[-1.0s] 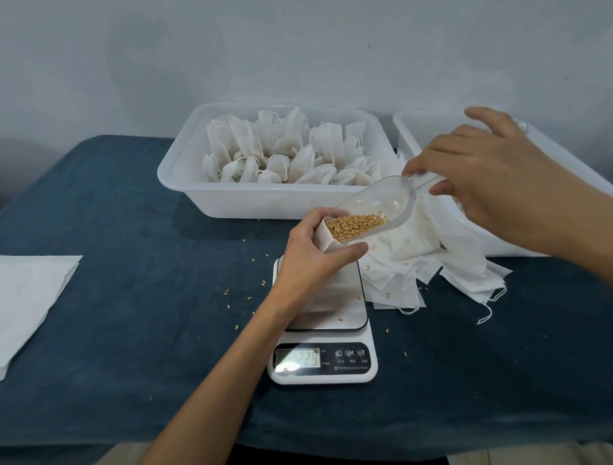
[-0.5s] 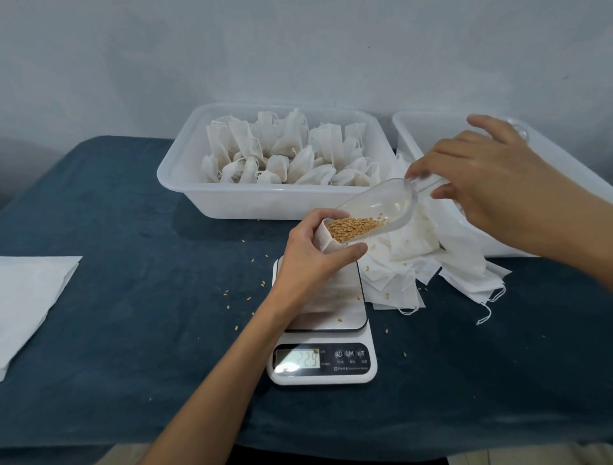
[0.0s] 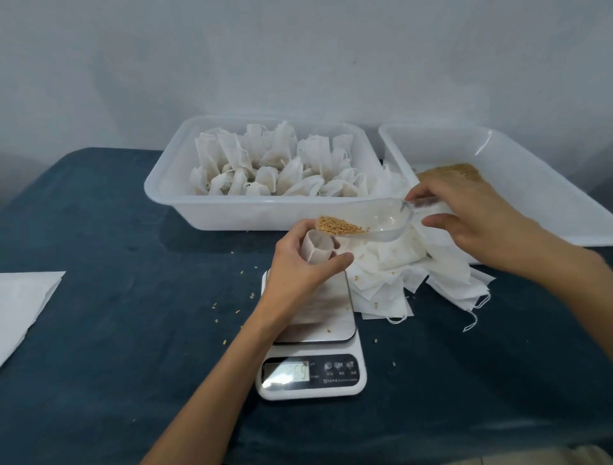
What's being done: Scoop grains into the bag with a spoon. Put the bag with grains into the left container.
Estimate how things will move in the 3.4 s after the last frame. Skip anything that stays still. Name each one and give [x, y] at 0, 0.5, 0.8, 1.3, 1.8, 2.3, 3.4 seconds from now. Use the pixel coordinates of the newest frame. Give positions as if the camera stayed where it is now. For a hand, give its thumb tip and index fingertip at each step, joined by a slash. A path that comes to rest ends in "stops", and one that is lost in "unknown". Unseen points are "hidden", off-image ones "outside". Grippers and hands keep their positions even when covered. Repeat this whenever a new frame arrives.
clear plastic scoop: [379, 219] [467, 186] [454, 201] [459, 203] [463, 204] stops
small white drawstring bag: [317, 250] [317, 249] [316, 249] [317, 247] [311, 226] [351, 143] hidden
left hand: [350, 256]/[337, 232] [351, 256]/[341, 229] [348, 257]/[339, 229] [350, 254]/[337, 225] [316, 203]/[329, 207] [348, 118]/[350, 137] [235, 238]/[233, 268]
right hand: [421, 223]/[407, 204] [498, 201]/[497, 200] [489, 215]/[487, 200] [413, 178]/[409, 184] [387, 222]/[375, 233] [406, 216]/[392, 224] [381, 232]/[370, 246]

